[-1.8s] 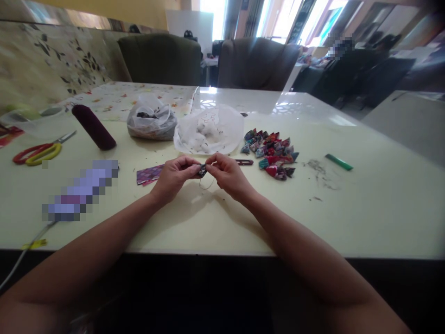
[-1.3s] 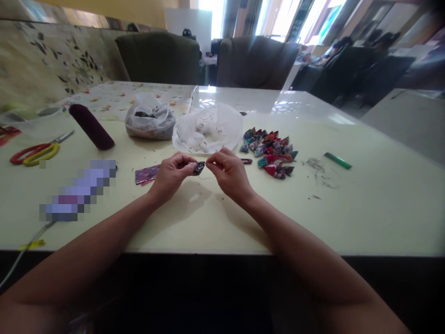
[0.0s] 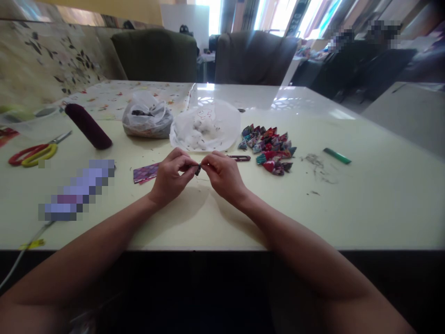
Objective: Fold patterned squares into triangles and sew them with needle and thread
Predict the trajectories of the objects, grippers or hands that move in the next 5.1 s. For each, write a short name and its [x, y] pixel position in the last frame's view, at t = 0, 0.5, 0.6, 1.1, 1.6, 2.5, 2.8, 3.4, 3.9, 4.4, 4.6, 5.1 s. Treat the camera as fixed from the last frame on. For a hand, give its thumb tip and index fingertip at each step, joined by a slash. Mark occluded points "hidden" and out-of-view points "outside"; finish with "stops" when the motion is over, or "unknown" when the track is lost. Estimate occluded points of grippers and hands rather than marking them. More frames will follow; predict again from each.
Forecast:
dark patterned fabric triangle: [197, 171] [197, 166] [196, 167] [197, 169] [198, 173] [198, 174] [198, 175] [189, 161] [182, 156] [186, 159] [191, 162] [200, 170]
sewing needle with thread: [201, 166] [201, 162] [201, 162] [201, 165] [200, 169] hidden hidden [207, 161] [191, 198] [196, 210] [205, 157] [202, 164]
left hand: [198, 166]/[199, 167] [197, 163]/[193, 164] [196, 163]/[194, 163] [197, 164]/[195, 164] [198, 168]/[196, 167] [200, 170]/[197, 173] [202, 170]/[198, 173] [188, 159]/[186, 161] [183, 152]/[179, 155] [187, 155]/[183, 157] [192, 159]/[188, 159] [200, 165]/[197, 165]
right hand: [204, 165]/[204, 172] [203, 162]/[201, 166] [202, 161]/[201, 166] [203, 164]/[200, 166] [200, 166]/[200, 170] [201, 168]/[200, 173] [202, 166]/[198, 175] [213, 145]/[219, 149] [205, 233]/[205, 232] [214, 251]/[211, 249] [203, 154]/[209, 161] [200, 164]/[204, 168]

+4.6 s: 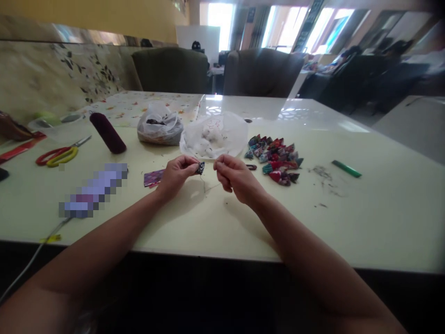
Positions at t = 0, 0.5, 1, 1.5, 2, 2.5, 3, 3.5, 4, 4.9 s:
dark patterned fabric triangle: [200, 169] [208, 176] [206, 172] [205, 172] [205, 173] [206, 174] [205, 175] [206, 172] stops
sewing needle with thread: [214, 164] [211, 171] stops
left hand: [201, 166]/[197, 166] [208, 172]/[205, 172] [204, 170]/[200, 169] [204, 170]/[201, 169] [203, 171]/[202, 171] [205, 172]/[203, 174] [203, 173]/[202, 176] [203, 170]/[203, 171] [203, 168]/[200, 168] [202, 169]/[200, 169]
right hand: [212, 162]/[217, 168] [208, 171]/[213, 175] [214, 168]/[215, 173] [212, 169]/[212, 173] [212, 171]/[213, 176] [213, 172]/[214, 178] [213, 173]/[213, 180] [213, 171]/[213, 178] stops

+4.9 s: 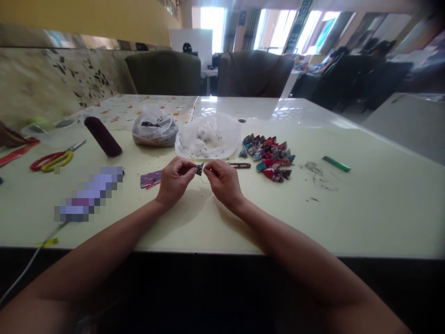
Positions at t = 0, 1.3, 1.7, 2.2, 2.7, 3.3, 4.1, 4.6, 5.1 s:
dark patterned fabric triangle: [199, 170] [202, 173] [203, 172] [207, 183] [206, 180] [204, 177] [206, 181] [204, 179] [205, 177]
sewing needle with thread: [204, 168] [204, 171] [209, 162] [205, 175] [209, 173] [209, 168] [227, 160] [253, 147] [217, 164]
left hand: [197, 168]/[195, 168] [200, 173]/[200, 174] [200, 171]/[200, 173] [204, 179]/[204, 181] [205, 177]/[203, 178] [202, 173]/[200, 175] [207, 177]/[204, 177] [205, 175]/[203, 175] [204, 173]/[202, 171]
right hand: [206, 170]/[206, 175] [206, 174]/[207, 177] [211, 163]/[211, 166] [203, 173]/[207, 175] [208, 165]/[214, 167] [209, 157]/[208, 159] [230, 144]/[236, 150] [256, 139]/[258, 144] [214, 160]/[218, 162]

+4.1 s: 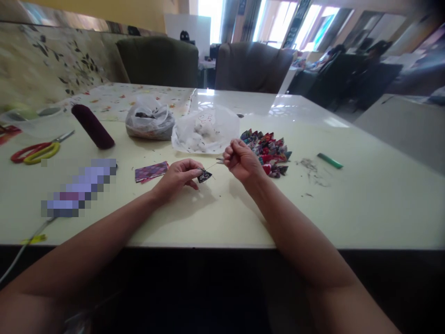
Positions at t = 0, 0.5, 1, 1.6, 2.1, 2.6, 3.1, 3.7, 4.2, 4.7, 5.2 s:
dark patterned fabric triangle: [204, 175] [202, 174] [204, 171] [201, 169] [199, 168] [200, 171] [203, 173] [197, 178] [177, 153] [173, 152] [198, 173]
sewing needle with thread: [226, 155] [252, 141] [215, 158] [207, 166] [206, 165] [206, 167] [203, 167] [207, 163] [210, 158] [194, 185] [202, 175]
left hand: [205, 172]/[202, 172] [203, 169]/[201, 170] [202, 167]/[200, 166] [199, 165]/[198, 163] [198, 163]/[196, 161] [199, 166]/[198, 166] [203, 169]/[200, 170] [201, 172]/[198, 175] [175, 150]/[174, 151] [171, 149]/[171, 150] [199, 168]/[198, 170]
right hand: [229, 138]/[235, 145] [255, 134]/[257, 139] [213, 154]/[217, 156] [204, 163]/[205, 165] [206, 162]/[205, 165] [207, 164]/[205, 167] [204, 164]/[204, 166] [199, 170]/[194, 180] [213, 156]/[218, 158] [204, 198]/[208, 200] [200, 170]/[201, 172]

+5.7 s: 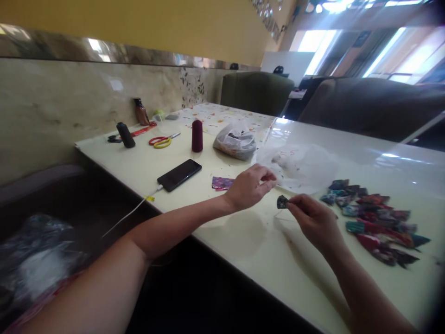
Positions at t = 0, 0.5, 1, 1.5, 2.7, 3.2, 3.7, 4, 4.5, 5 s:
sewing needle with thread: [284, 211] [281, 211] [279, 213] [291, 203] [291, 203] [291, 204] [291, 205] [291, 203] [287, 204] [290, 200]
left hand: [274, 182]/[273, 182] [180, 183]/[188, 180] [255, 204]/[258, 199] [290, 199]/[288, 193] [285, 198]/[286, 197] [285, 198]/[285, 198] [286, 197]/[283, 199] [287, 199]/[281, 198] [284, 199]/[282, 201] [285, 196]/[280, 196]
right hand: [286, 204]/[288, 208] [285, 203]/[288, 207] [282, 205]/[283, 209] [293, 200]/[295, 205] [293, 200]/[295, 206] [293, 200]/[296, 206] [292, 201]/[295, 207] [291, 201]/[294, 207] [288, 201]/[289, 205] [291, 198]/[289, 198]

